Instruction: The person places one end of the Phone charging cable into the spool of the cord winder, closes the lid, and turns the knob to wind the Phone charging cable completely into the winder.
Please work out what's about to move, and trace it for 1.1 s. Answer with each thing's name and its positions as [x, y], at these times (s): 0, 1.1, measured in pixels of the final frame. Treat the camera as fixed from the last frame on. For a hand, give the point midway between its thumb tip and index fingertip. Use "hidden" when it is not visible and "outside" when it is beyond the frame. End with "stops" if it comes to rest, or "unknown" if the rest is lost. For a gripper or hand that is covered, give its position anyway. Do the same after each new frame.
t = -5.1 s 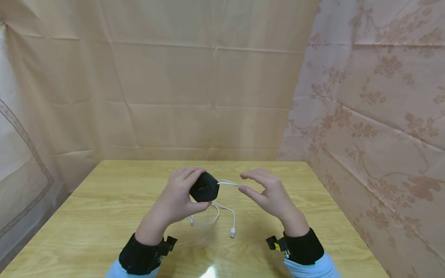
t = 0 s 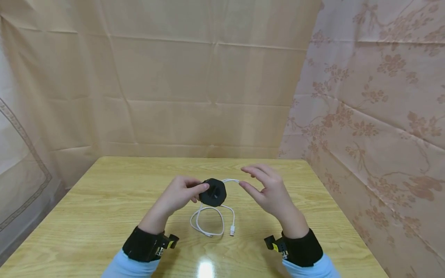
right hand: [241, 177] [220, 197]

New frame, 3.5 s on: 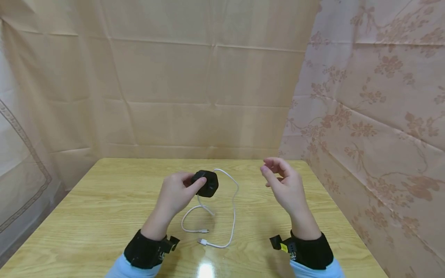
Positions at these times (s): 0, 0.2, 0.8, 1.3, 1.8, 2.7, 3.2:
black cord winder: [205, 184] [207, 184] [212, 189] [216, 196] [217, 200] [221, 186] [221, 185]
white phone charging cable: [211, 212] [211, 213] [213, 216] [213, 221] [213, 226] [219, 210] [221, 207]
left hand: [203, 182] [204, 182] [208, 185] [213, 191] [217, 194] [221, 190] [220, 188]
right hand: [263, 165] [267, 164] [250, 176] [226, 194] [220, 202] [230, 195] [225, 191]

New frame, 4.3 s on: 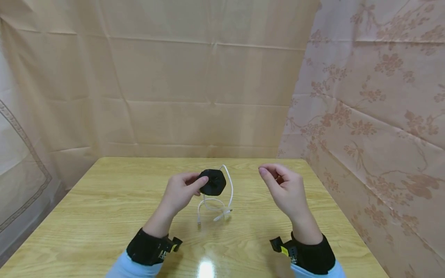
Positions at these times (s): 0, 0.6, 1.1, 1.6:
black cord winder: [213, 182] [215, 191] [217, 200] [216, 207]
white phone charging cable: [220, 202] [209, 209] [207, 213] [202, 216]
left hand: [208, 179] [209, 186] [213, 193] [215, 199]
right hand: [261, 171] [251, 177] [230, 194] [219, 208]

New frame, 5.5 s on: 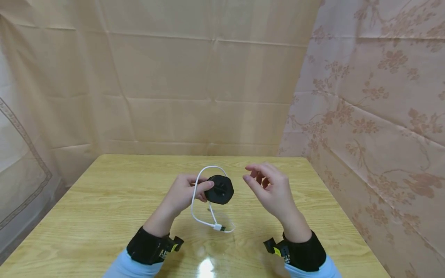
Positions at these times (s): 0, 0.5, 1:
right hand: [246, 174] [229, 193] [224, 196]

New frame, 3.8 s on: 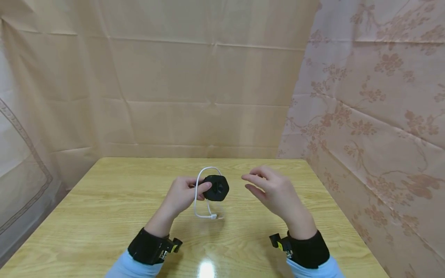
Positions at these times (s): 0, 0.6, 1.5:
left hand: [211, 186] [215, 190] [217, 193]
right hand: [245, 183] [226, 196] [224, 197]

